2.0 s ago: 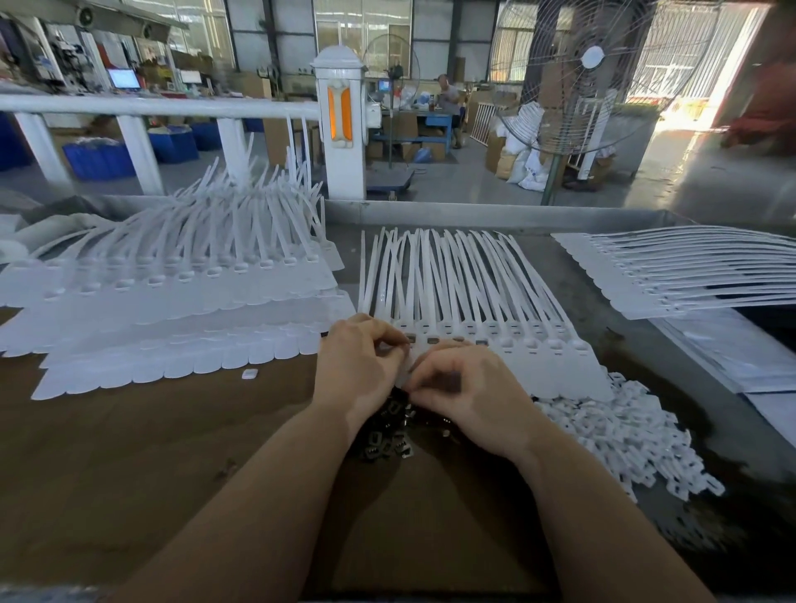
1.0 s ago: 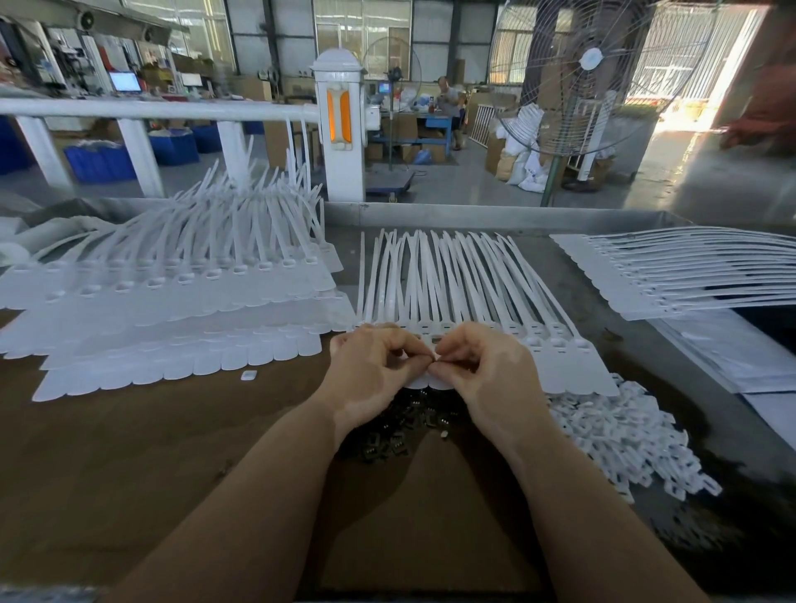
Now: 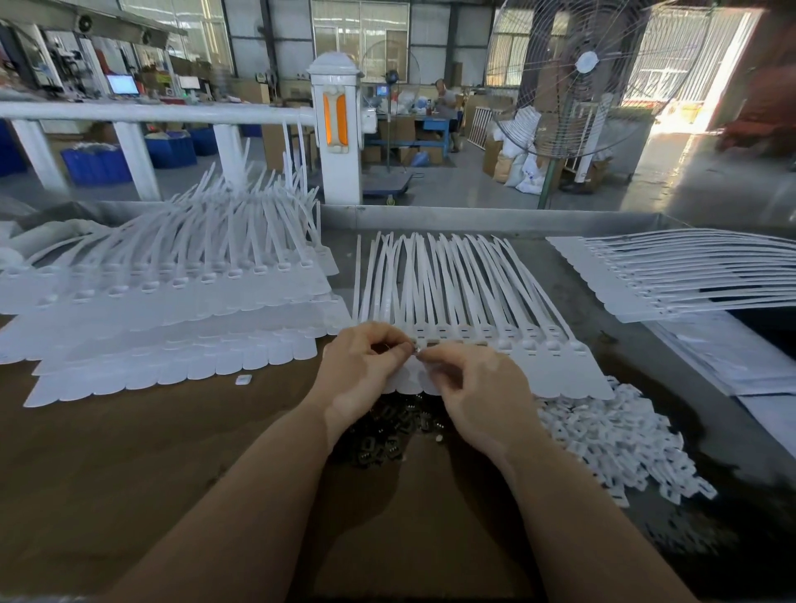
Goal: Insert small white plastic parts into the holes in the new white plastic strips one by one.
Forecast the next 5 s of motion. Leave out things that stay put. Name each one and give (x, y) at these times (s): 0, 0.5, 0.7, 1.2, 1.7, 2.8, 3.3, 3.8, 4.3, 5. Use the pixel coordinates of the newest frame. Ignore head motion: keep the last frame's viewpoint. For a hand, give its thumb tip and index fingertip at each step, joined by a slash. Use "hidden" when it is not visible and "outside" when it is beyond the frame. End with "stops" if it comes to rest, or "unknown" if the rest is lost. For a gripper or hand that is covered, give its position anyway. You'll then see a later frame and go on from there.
small metal clip: (415, 349) (415, 324) (451, 325) (493, 336) (495, 344) stops
left hand: (412, 342)/(418, 346) (410, 315)/(413, 317) (452, 315)/(453, 317) (489, 331)/(489, 339) (496, 337)/(490, 339) (486, 331)/(488, 341) (497, 333)/(491, 333) (492, 336)/(490, 332) (465, 320)/(471, 318) (365, 325)/(367, 320)
right hand: (432, 364)/(414, 346) (432, 345)/(416, 337) (508, 312)/(498, 301) (538, 338)/(528, 311) (537, 344)/(524, 316) (537, 347)/(523, 320) (535, 345)/(521, 319) (534, 346)/(519, 320) (532, 347)/(514, 321) (419, 373)/(410, 373)

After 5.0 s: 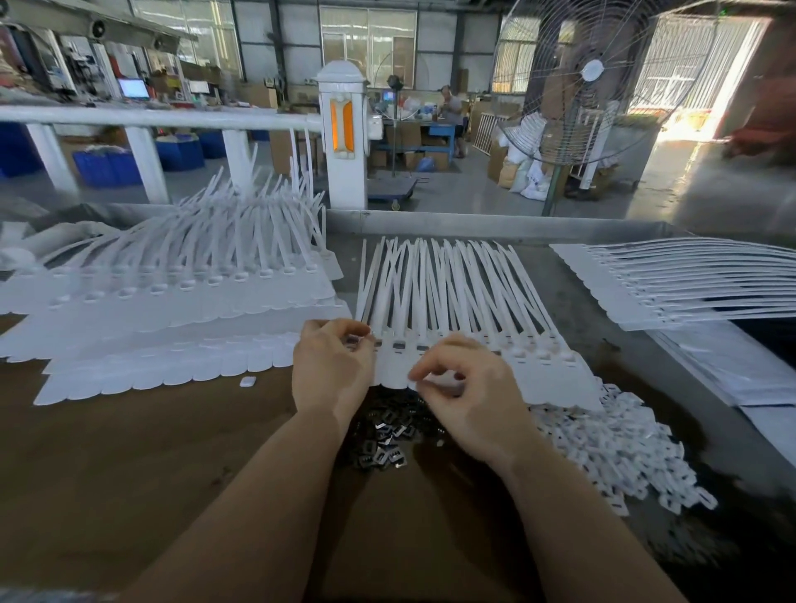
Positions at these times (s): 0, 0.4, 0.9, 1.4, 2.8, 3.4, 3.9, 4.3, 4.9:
small metal clip: hidden hidden hidden (385, 420) (520, 350) (518, 355) stops
right hand: (419, 380)/(410, 381) (390, 413)/(388, 401) (387, 418)/(385, 411) (383, 419)/(374, 410) (525, 340)/(517, 342) (523, 340)/(515, 343) (539, 342)/(514, 347) (535, 338)/(515, 340) (555, 351)/(528, 340)

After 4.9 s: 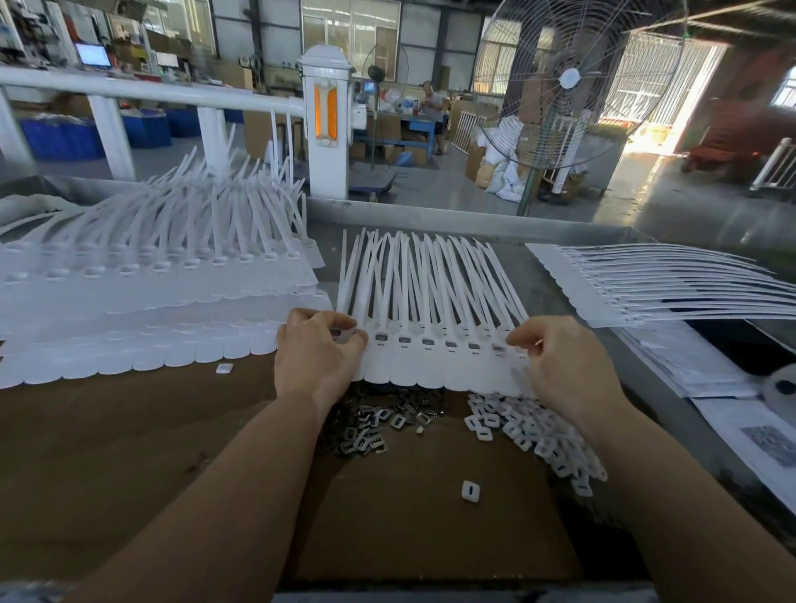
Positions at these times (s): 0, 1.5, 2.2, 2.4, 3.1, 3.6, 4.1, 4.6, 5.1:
small metal clip: hidden hidden hidden (393, 415) (455, 359) (505, 350) (531, 344) (521, 349) (520, 351)
right hand: (532, 343)/(506, 333) (422, 404)/(406, 397) (406, 402)/(394, 396) (390, 410)/(375, 397) (457, 356)/(453, 360) (502, 352)/(499, 341) (535, 342)/(529, 339) (529, 341)/(515, 351) (524, 322)/(507, 320)

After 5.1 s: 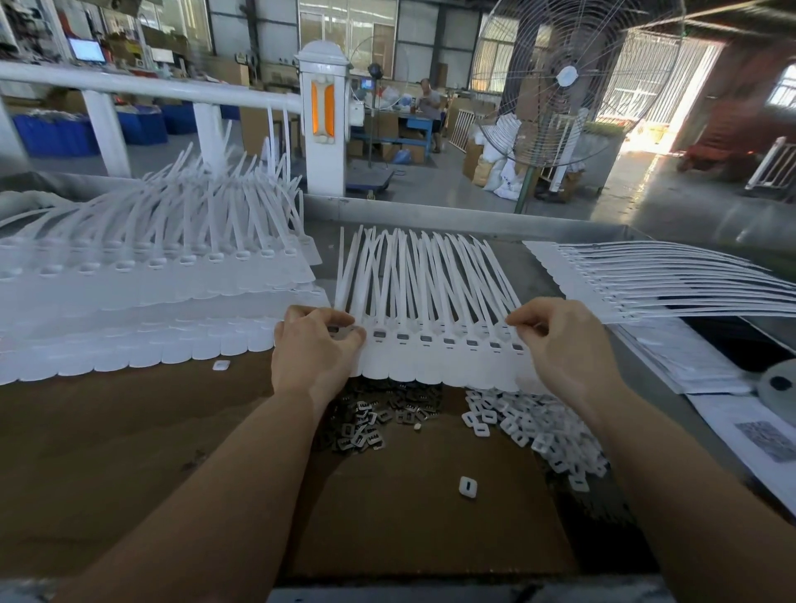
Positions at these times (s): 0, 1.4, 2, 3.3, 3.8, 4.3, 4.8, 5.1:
small metal clip: hidden hidden (400, 403) (419, 366) (540, 338) (542, 347) stops
right hand: (521, 318)/(505, 316) (413, 398)/(406, 396) (405, 394)/(395, 393) (418, 357)/(414, 362) (545, 328)/(540, 335) (546, 337)/(538, 346) (536, 320)/(528, 316) (456, 385)/(438, 380)

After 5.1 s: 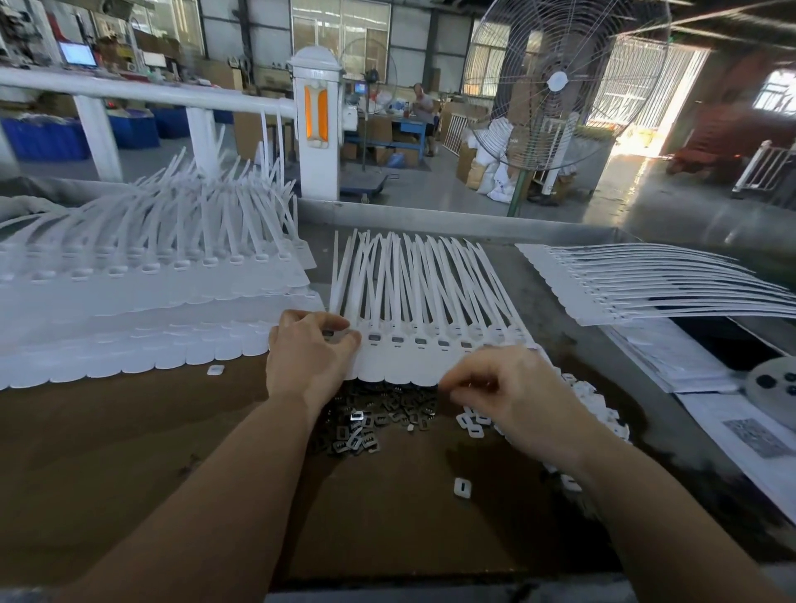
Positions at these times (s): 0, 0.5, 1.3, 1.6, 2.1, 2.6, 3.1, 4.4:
small white slotted plastic cap: (461, 487) (457, 480) (397, 324) (393, 330) (392, 336) (388, 338) (343, 321) (333, 338)
left hand: (355, 325)/(346, 319) (354, 325)/(347, 320) (332, 319)/(344, 308) (336, 331)/(350, 312) (343, 329)/(353, 315) (391, 334)/(395, 334) (343, 316)/(347, 315) (325, 317)/(330, 324)
right hand: (448, 388)/(430, 383) (442, 476)/(447, 467) (398, 323)/(391, 316) (395, 330)/(387, 322) (396, 334)/(389, 327) (394, 339)/(386, 334) (397, 343)/(383, 342) (391, 350)/(378, 352)

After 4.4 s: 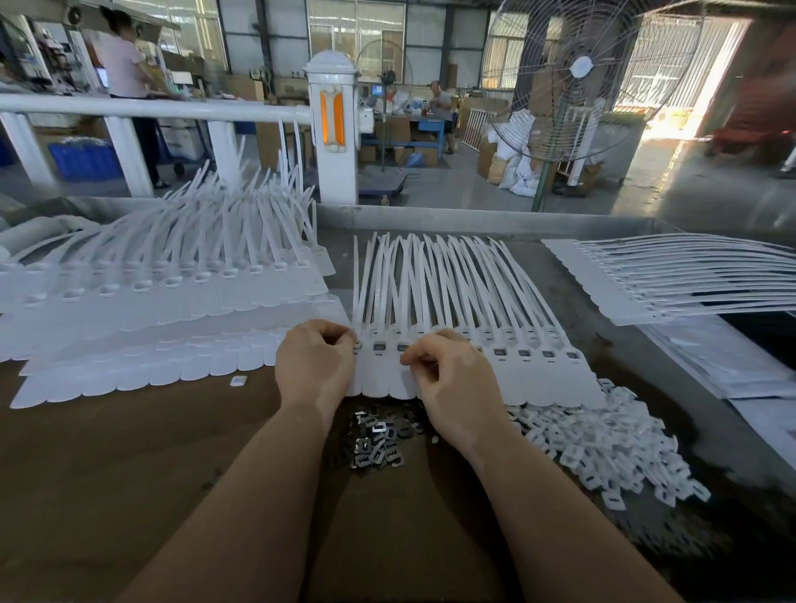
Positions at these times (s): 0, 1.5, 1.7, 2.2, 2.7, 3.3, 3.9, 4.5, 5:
small white slotted plastic cap: hidden hidden hidden hidden (489, 433) (485, 431) (398, 336) (379, 345) (379, 348)
left hand: (347, 324)/(352, 330) (352, 335)/(346, 327) (331, 327)/(344, 322) (354, 334)/(348, 319) (353, 331)/(350, 318) (352, 331)/(354, 320) (356, 333)/(357, 323) stops
right hand: (414, 356)/(402, 358) (413, 356)/(401, 358) (416, 356)/(402, 356) (421, 351)/(405, 348) (460, 354)/(444, 353) (474, 419)/(478, 417) (408, 332)/(397, 324) (385, 337)/(381, 339) (388, 349)/(378, 337)

